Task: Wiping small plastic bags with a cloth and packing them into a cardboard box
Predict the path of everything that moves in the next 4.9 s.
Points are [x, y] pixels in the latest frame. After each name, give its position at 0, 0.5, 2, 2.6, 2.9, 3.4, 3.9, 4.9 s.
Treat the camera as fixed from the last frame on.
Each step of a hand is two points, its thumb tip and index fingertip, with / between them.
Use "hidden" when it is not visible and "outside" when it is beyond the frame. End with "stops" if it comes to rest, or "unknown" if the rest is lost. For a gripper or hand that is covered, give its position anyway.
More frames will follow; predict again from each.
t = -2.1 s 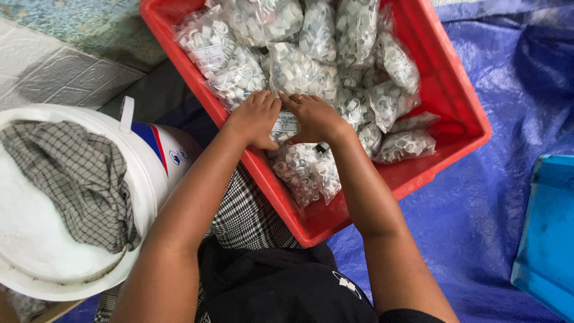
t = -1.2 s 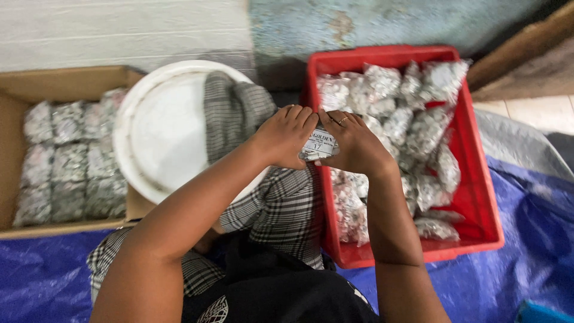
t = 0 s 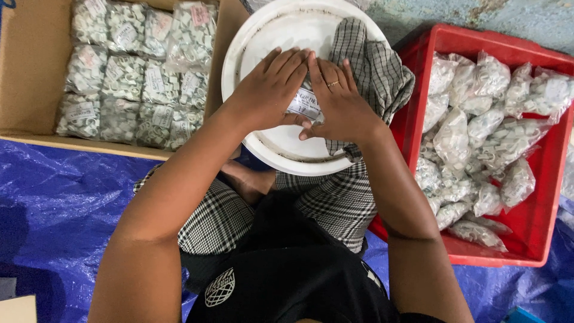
clear labeled bag of white clips: [301, 99] [305, 94] [300, 96] [297, 106] [298, 106] [290, 105] hidden hidden
gray checkered cloth: [372, 81] [373, 83] [343, 87] [344, 91] [344, 96] [344, 106] [342, 100] [340, 97]
left hand: [312, 123]/[306, 57] [303, 123]/[311, 64] [305, 124]/[306, 57] [306, 116]/[302, 46] [301, 124]/[304, 53] [294, 117]/[302, 69] [289, 91]/[313, 58] [288, 121]/[298, 59]
right hand: [299, 136]/[314, 55] [335, 134]/[351, 64] [325, 55]/[331, 39] [303, 77]/[310, 52] [320, 62]/[330, 42] [302, 105]/[324, 63] [305, 90]/[317, 57] [316, 88]/[314, 59]

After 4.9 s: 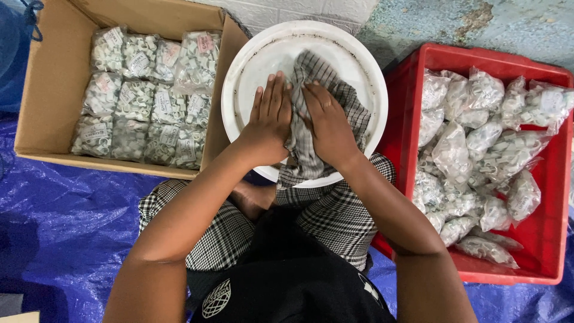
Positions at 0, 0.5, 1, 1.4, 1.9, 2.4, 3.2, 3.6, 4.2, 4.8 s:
clear labeled bag of white clips: hidden [283, 137] [288, 130] [287, 132] [288, 132] [288, 131] hidden hidden hidden [297, 117]
gray checkered cloth: [323, 117] [318, 124] [318, 123] [318, 127] [318, 123] [323, 127] [321, 120] [322, 122] [319, 123] [332, 122]
left hand: [280, 139]/[288, 85] [279, 131]/[280, 81] [273, 132]/[284, 80] [283, 145]/[290, 76] [296, 153]/[297, 80] [282, 126]/[291, 79] [275, 126]/[282, 86] [305, 131]/[288, 76] [302, 110]/[292, 71] [310, 121]/[284, 78]
right hand: [303, 110]/[301, 85] [309, 121]/[294, 98] [310, 129]/[297, 102] [304, 111]/[291, 98] [297, 105]/[287, 100] [295, 137]/[302, 101] [291, 108]/[302, 74] [304, 126]/[301, 92] [310, 105]/[310, 85] [337, 98]/[331, 84]

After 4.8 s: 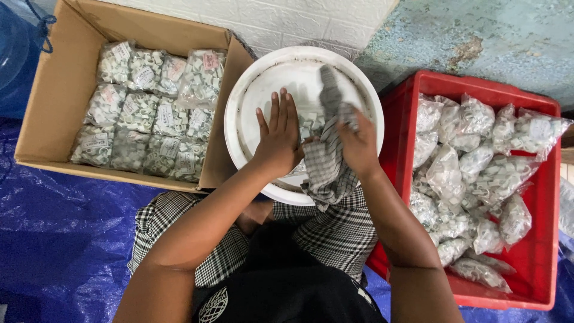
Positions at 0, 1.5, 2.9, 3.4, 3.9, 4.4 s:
gray checkered cloth: [334, 139] [334, 128] [341, 130] [356, 127] [363, 122] [363, 122]
left hand: [313, 137]/[290, 96] [295, 147]/[292, 97] [320, 149]/[294, 101] [324, 155]/[310, 103] [312, 172]/[309, 108] [301, 167]/[299, 110]
right hand: [340, 118]/[335, 104] [317, 161]/[314, 105] [325, 109]/[330, 87] [323, 131]/[331, 84] [316, 185]/[322, 95] [307, 170]/[301, 97]

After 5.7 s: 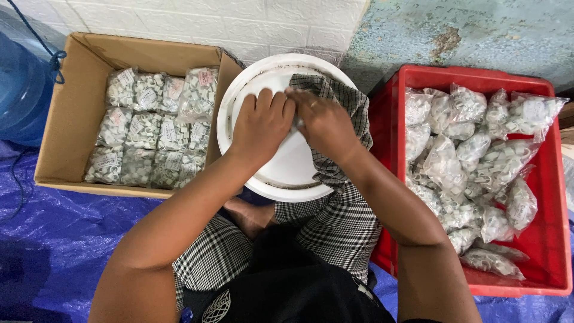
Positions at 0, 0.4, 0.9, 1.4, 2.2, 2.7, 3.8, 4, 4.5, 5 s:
clear labeled bag of white clips: [287, 117] [292, 134] [289, 136] [282, 139] hidden hidden hidden hidden [277, 145] [275, 147]
gray checkered cloth: [341, 124] [341, 124] [338, 135] [321, 138] [319, 139] [321, 140] [321, 136] [321, 137] [315, 145] [313, 143]
left hand: [277, 100]/[283, 107] [304, 179]/[291, 120] [305, 157]/[293, 112] [299, 157]/[287, 111] [292, 149]/[291, 97] [306, 156]/[294, 102] [297, 143]/[296, 96] [306, 140]/[294, 92] [295, 108]/[293, 82] [290, 110]/[295, 90]
right hand: [299, 117]/[290, 94] [300, 172]/[293, 131] [319, 102]/[313, 99] [286, 139]/[298, 103] [279, 167]/[295, 128] [289, 161]/[288, 128] [278, 166]/[287, 113] [284, 141]/[301, 95] [285, 169]/[280, 169] [276, 164]/[267, 150]

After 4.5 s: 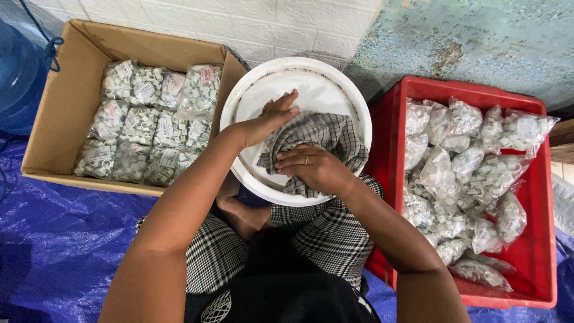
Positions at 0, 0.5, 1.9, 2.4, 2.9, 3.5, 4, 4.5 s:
gray checkered cloth: [317, 148] [314, 146] [324, 132] [321, 146] [317, 147] [321, 138] [322, 141] [319, 148]
left hand: [298, 111]/[295, 86] [292, 113]/[296, 94] [311, 165]/[291, 90] [265, 101]/[282, 88] [285, 105]/[296, 91] [309, 165]/[293, 95] [309, 164]/[291, 94] [277, 109]/[300, 99]
right hand: [285, 171]/[280, 171] [276, 165]/[268, 151] [297, 124]/[297, 102] [286, 165]/[286, 150] [289, 163]/[281, 155] [289, 113]/[280, 102] [286, 104]/[283, 106] [304, 161]/[294, 149]

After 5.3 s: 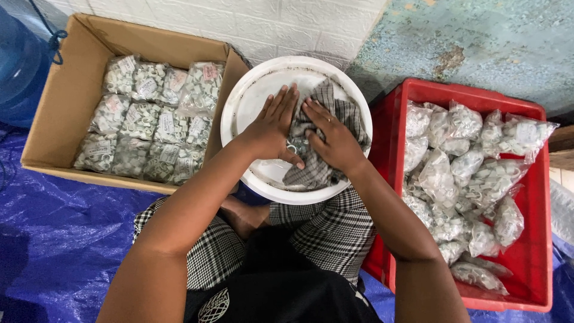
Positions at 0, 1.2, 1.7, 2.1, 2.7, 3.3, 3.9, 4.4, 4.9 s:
clear labeled bag of white clips: [291, 140] hidden [298, 131] [298, 130] [295, 137] [298, 114] [308, 106] [298, 136] [297, 128]
gray checkered cloth: [328, 136] [327, 155] [341, 143] [340, 140] [341, 144] [341, 144] [341, 144] [341, 144] [341, 137]
left hand: [307, 168]/[297, 92] [299, 123]/[296, 93] [312, 162]/[305, 99] [310, 163]/[304, 100] [293, 176]/[295, 111] [291, 144]/[302, 88] [302, 107]/[307, 90] [298, 164]/[299, 117] [307, 147]/[302, 111]
right hand: [308, 134]/[301, 106] [286, 166]/[289, 141] [336, 134]/[323, 108] [321, 139]/[323, 117] [290, 172]/[299, 101] [304, 132]/[304, 84] [303, 119]/[313, 76] [310, 153]/[297, 136] [325, 164]/[323, 152]

